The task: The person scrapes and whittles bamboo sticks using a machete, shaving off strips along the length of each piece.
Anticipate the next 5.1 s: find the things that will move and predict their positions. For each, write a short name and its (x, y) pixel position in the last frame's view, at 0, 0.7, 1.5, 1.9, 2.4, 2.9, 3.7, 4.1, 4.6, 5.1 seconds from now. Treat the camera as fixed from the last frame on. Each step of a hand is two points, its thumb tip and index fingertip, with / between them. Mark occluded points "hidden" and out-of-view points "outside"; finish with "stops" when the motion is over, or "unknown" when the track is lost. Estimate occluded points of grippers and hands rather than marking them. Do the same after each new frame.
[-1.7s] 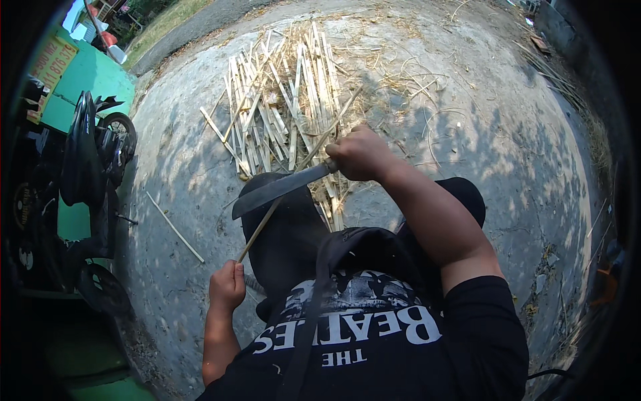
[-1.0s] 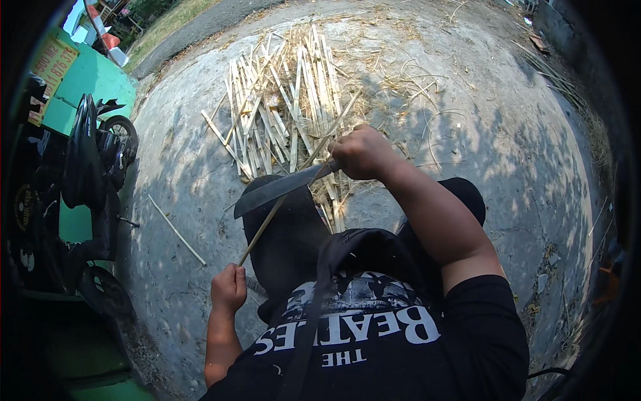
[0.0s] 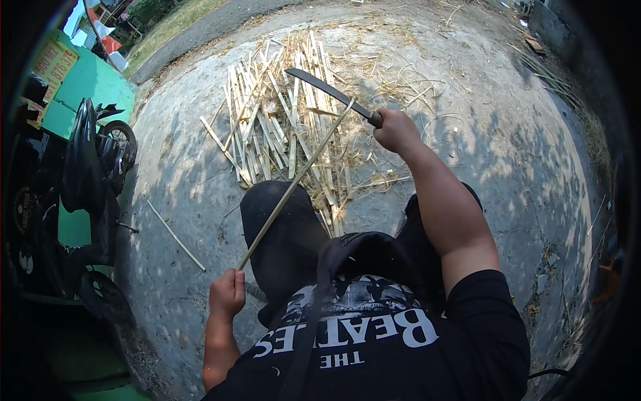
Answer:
machete: (335, 93) (335, 93) (304, 128) (325, 87) (336, 83) (302, 123) (310, 108) (304, 121) (297, 145) (386, 59)
thin shaved bamboo stick: (297, 178) (296, 182) (299, 175) (299, 173) (297, 180) (297, 174) (296, 172) (295, 171) (294, 184) (259, 184)
left hand: (240, 273)/(237, 282) (240, 272)/(236, 282) (244, 270)/(240, 279) (246, 267)/(243, 276) (243, 270)/(240, 278) (243, 270)/(240, 279) (246, 268)/(243, 277) (248, 268)/(245, 278) (244, 273)/(241, 284) (225, 289)/(225, 300)
right hand: (376, 127)/(376, 124) (371, 130)/(372, 126) (359, 136)/(361, 133) (368, 124)/(368, 117) (378, 121)/(378, 114) (361, 134)/(359, 130) (362, 129)/(363, 126) (361, 137)/(362, 133) (360, 148)/(359, 145) (395, 104)/(397, 100)

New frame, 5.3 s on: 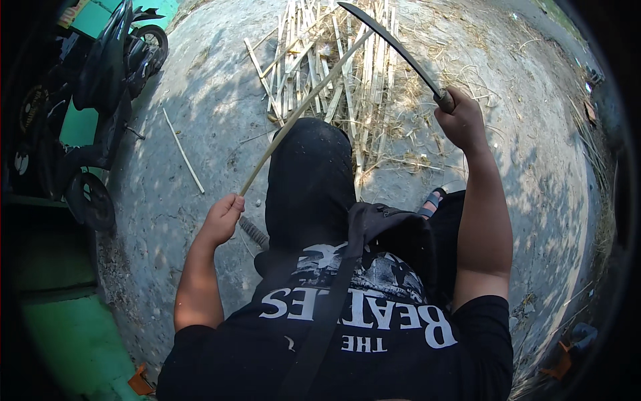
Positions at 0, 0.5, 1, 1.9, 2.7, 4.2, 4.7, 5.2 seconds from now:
machete: (403, 52) (483, 43) (535, 97) (548, 133) (530, 109) (477, 89) (460, 89) (474, 33)
thin shaved bamboo stick: (295, 115) (198, 148) (199, 174) stops
long bamboo strip with node and frayed end: hidden hidden hidden hidden hidden (278, 144) (281, 123) (313, 12)
left hand: (239, 198)/(238, 212) (205, 190)/(202, 191) (304, 171)/(303, 169) (362, 136)/(360, 135) (286, 144)/(282, 147) (272, 200)/(264, 192) (271, 168)/(269, 175) (252, 129)/(247, 131)
right hand: (443, 106)/(444, 99) (484, 101)/(487, 101) (517, 145)/(521, 146) (526, 170)/(531, 172) (507, 146)/(512, 147) (475, 138)/(477, 132) (467, 142)/(471, 136) (445, 77)/(448, 78)

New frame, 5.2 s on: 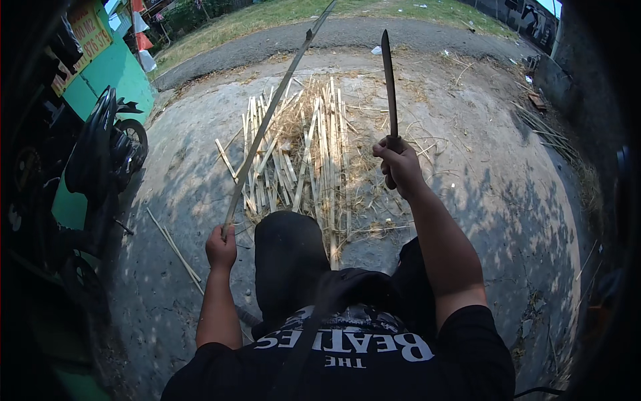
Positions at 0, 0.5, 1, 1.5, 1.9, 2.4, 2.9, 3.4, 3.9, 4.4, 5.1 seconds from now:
machete: (392, 102) (431, 113) (488, 131) (447, 100) (345, 121) (320, 149) (321, 156) (371, 122) (376, 125) (389, 116) (303, 185)
long bamboo strip with node and frayed end: (266, 118) (407, 132) (430, 138) (438, 105) (309, 118) (285, 140) (285, 144) (306, 164) (298, 175) (308, 177) (330, 166)
left hand: (232, 227)/(228, 229) (310, 189)/(303, 187) (347, 179)/(342, 175) (359, 217)/(354, 188) (243, 113)/(227, 69) (198, 120)/(206, 82) (180, 98)/(194, 65) (184, 174)/(171, 164) (150, 182)/(141, 193) (198, 210)/(185, 214) (282, 227)/(282, 243)
right hand: (376, 150)/(379, 149) (401, 142)/(408, 135) (445, 134)/(451, 135) (414, 142)/(422, 139) (359, 179)/(367, 169) (356, 200)/(361, 189) (363, 202)/(367, 192) (399, 174)/(403, 163) (404, 173)/(410, 163) (409, 162)/(413, 152) (357, 198)/(364, 193)

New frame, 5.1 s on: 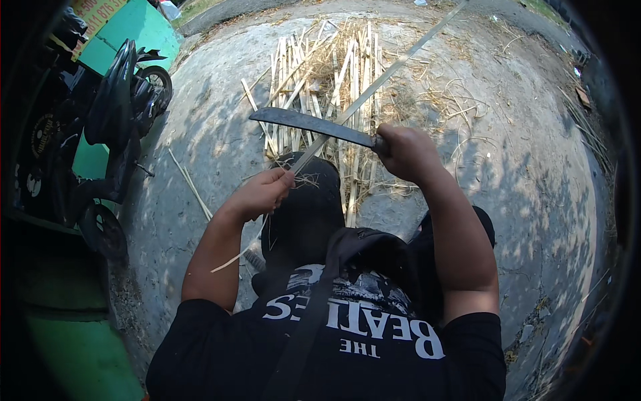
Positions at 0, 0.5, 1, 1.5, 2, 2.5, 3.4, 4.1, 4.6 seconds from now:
machete: (320, 125) (317, 153) (309, 154) (317, 128) (325, 121) (320, 119) (332, 112) (334, 102) (330, 106)
long bamboo strip with node and frayed end: (353, 107) (343, 110) (340, 120) (355, 101) (367, 97) (368, 91) (376, 96) (379, 96) (373, 87)
left hand: (293, 170)/(292, 187) (292, 184)/(285, 195) (290, 183)/(282, 193) (316, 161)/(305, 171) (324, 159)/(315, 174) (326, 152)/(322, 170) (329, 159)/(323, 174) stops
right hand: (381, 147)/(389, 142) (368, 161)/(372, 156) (364, 159)/(365, 158) (373, 147)/(376, 144) (380, 140)/(383, 138) (377, 142)/(379, 139) (385, 134)/(389, 133) stops

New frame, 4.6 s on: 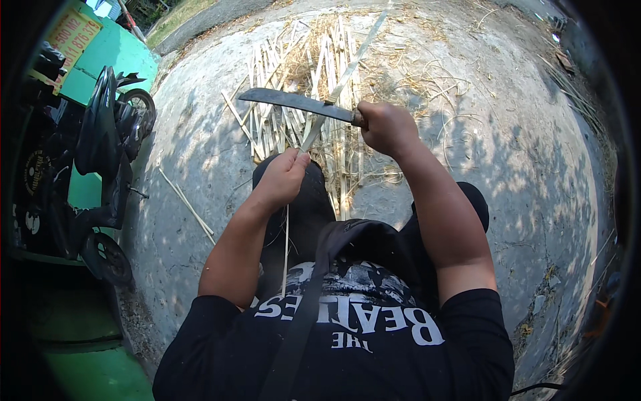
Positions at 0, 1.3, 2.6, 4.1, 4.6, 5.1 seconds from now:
machete: (304, 103) (294, 145) (292, 151) (293, 142) (294, 146) (356, 77)
long bamboo strip with node and frayed end: (345, 78) (338, 109) (335, 125) (334, 120) (332, 120) (324, 121)
left hand: (307, 156)/(304, 168) (283, 178)/(288, 192) (285, 187)/(272, 201) (286, 187)/(273, 196) (281, 191)/(269, 200) (280, 191)/(270, 200)
right hand: (364, 121)/(367, 121) (351, 145)/(350, 142) (346, 151)/(345, 149) (349, 149)/(348, 145) (351, 151)/(347, 148) (370, 118)/(372, 112)

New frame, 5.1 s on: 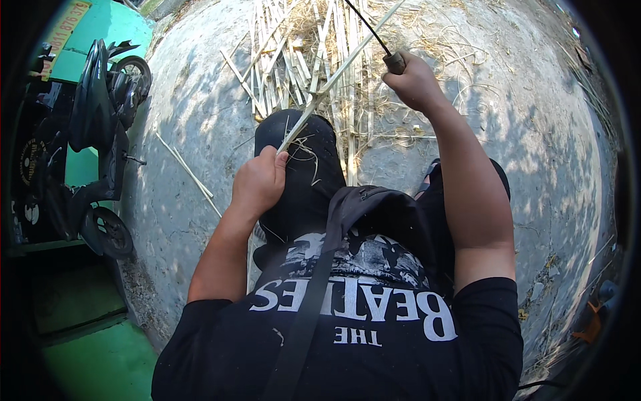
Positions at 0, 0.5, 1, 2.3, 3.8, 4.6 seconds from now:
machete: (373, 32) (356, 26) (440, 1) outside (329, 25) (347, 22)
long bamboo strip with node and frayed end: (335, 77) (354, 85) (392, 38) (412, 27) (217, 1) (305, 68)
left hand: (284, 154)/(273, 163) (290, 153)/(285, 167) (342, 107)/(327, 117) (363, 101)/(355, 112) (131, 23)/outside (228, 142)/(218, 152)
right hand: (387, 77)/(389, 71) (354, 78)/(369, 77) (408, 35)/(413, 39) (418, 29)/(425, 34) (401, 62)/(409, 61) (422, 60)/(429, 59)

